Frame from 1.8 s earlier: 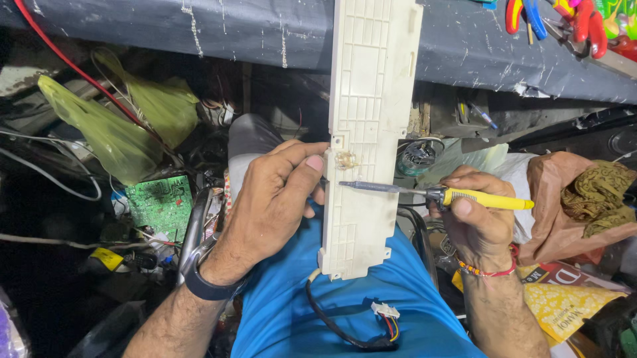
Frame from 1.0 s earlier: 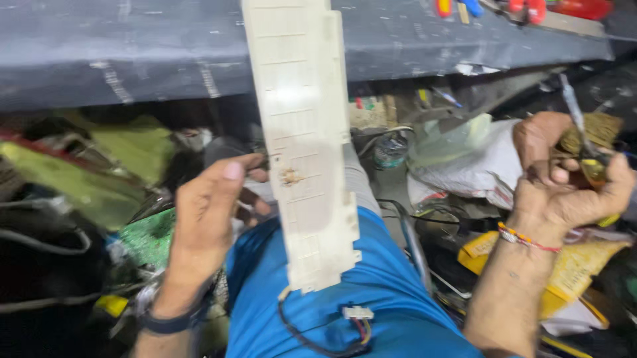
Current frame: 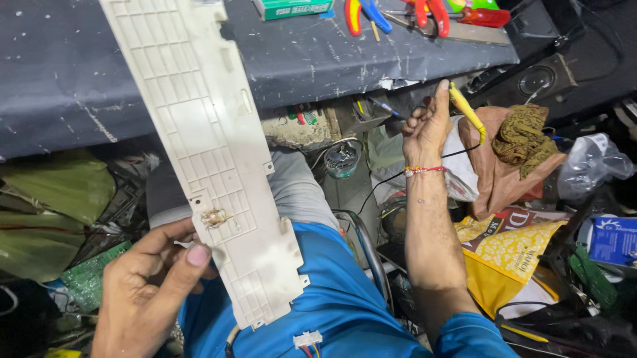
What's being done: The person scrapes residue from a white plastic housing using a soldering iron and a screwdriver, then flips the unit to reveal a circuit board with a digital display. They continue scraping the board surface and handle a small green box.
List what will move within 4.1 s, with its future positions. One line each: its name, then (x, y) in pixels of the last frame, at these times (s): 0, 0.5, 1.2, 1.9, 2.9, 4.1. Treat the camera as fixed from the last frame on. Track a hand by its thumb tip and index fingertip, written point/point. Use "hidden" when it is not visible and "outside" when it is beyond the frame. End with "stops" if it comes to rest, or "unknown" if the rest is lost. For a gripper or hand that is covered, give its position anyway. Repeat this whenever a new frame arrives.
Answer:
long white plastic housing: (207, 139) (214, 162) (227, 173) (199, 181) (189, 184) (195, 178)
yellow soldering iron: (454, 94) (431, 107) stops
red-handled screwdriver: (468, 16) (449, 17) (390, 78) (230, 238) (188, 218) (204, 237)
left hand: (198, 252)/(199, 226) (214, 257)/(201, 226) (233, 261)/(212, 228) (218, 262)/(200, 231) (213, 262)/(195, 233) (217, 257)/(198, 228)
right hand: (446, 86)/(426, 102) (476, 23)/(469, 17) (386, 80)/(396, 67) (239, 236)/(243, 202) (203, 215)/(224, 185) (211, 230)/(204, 206)

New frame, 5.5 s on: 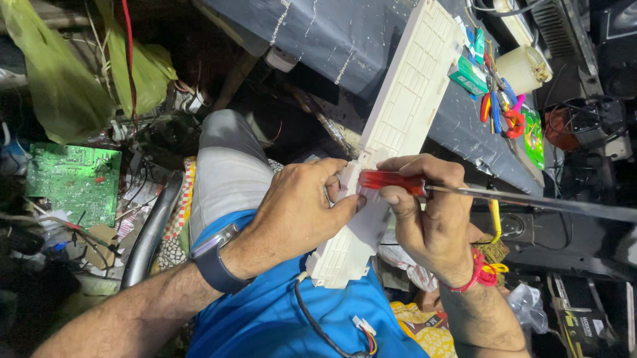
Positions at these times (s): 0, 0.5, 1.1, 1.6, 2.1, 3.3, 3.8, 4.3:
long white plastic housing: (394, 137) (396, 145) (384, 161) (387, 163) (394, 166) (388, 166) (380, 146) (388, 163)
red-handled screwdriver: (420, 186) (551, 162) (585, 191) (550, 192) (538, 196) (536, 196) outside (584, 172)
left hand: (359, 202)/(347, 167) (363, 203)/(352, 175) (361, 192)/(338, 190) (359, 194)/(347, 190) (369, 189)/(360, 185) (365, 209)/(349, 183) (356, 196)/(343, 171) (364, 202)/(353, 176)
right hand: (389, 188)/(415, 167) (464, 171)/(467, 160) (485, 200)/(475, 197) (477, 202)/(466, 196) (472, 204)/(461, 198) (476, 203)/(462, 197) (548, 194)/(549, 190) (483, 189)/(494, 201)

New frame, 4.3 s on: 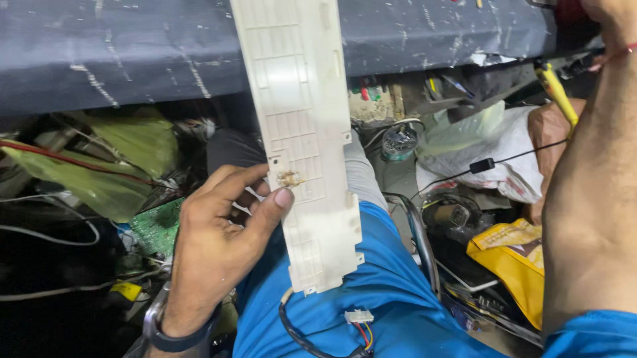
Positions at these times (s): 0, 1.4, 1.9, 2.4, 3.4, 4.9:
yellow soldering iron: (547, 78) (557, 213) (416, 304) (429, 215) (406, 197) (412, 198)
red-handled screwdriver: (569, 12) outside stops
left hand: (287, 197)/(271, 166) (297, 206)/(262, 122) (292, 208)/(286, 142) (293, 208)/(324, 172) (299, 206)/(288, 162) (300, 204)/(285, 161)
right hand: (519, 47)/(546, 54) (583, 244)/(570, 223) (423, 302)/(441, 288) (471, 199)/(445, 189) (455, 163)/(433, 170) (474, 159)/(455, 164)

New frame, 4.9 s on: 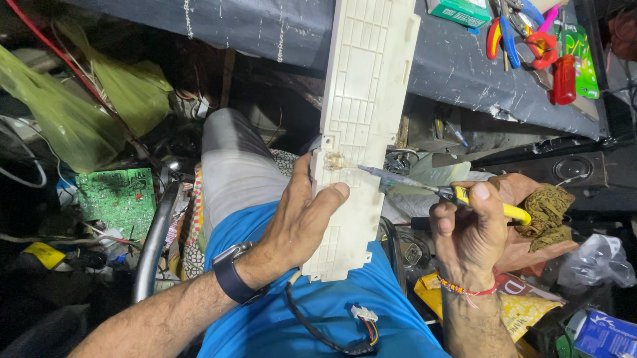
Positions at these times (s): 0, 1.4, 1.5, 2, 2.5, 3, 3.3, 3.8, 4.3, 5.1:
yellow soldering iron: (456, 195) (450, 193) (448, 191) (446, 189) (456, 189) (445, 188) (444, 188) (447, 188) (445, 192) (442, 185)
right hand: (483, 190)/(465, 192) (479, 188)/(460, 189) (477, 190)/(459, 189) (472, 185)/(457, 191) (482, 185)/(466, 186) (470, 184)/(454, 185) (467, 184)/(452, 185) (472, 186)/(456, 185) (472, 190)/(458, 190) (467, 181)/(453, 181)

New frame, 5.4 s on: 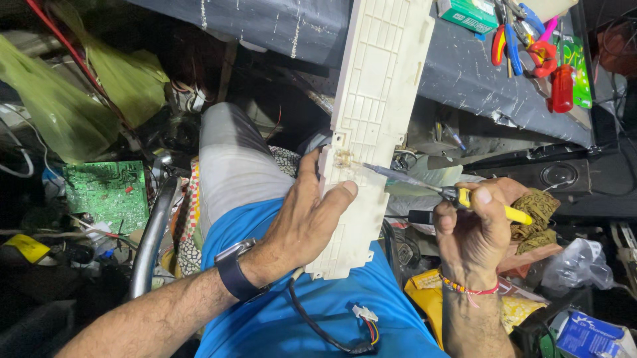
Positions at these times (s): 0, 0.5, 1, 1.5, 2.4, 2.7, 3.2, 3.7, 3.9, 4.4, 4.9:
yellow soldering iron: (459, 196) (447, 196) (447, 199) (444, 197) (451, 195) (446, 197) (463, 200) (446, 194) (444, 192) stops
left hand: (348, 186)/(329, 148) (349, 186)/(333, 150) (349, 186)/(332, 149) (348, 185)/(332, 149) (347, 185)/(330, 149) (348, 185)/(332, 147) (349, 193)/(335, 154) (347, 232)/(356, 185) stops
right hand: (485, 192)/(467, 194) (475, 194)/(458, 193) (474, 197)/(459, 197) (470, 194)/(455, 194) (478, 194)/(461, 193) (473, 195)/(455, 194) (490, 201)/(470, 198) (468, 194)/(452, 192) (465, 191)/(451, 190) (467, 185)/(455, 187) (464, 181)/(450, 185)

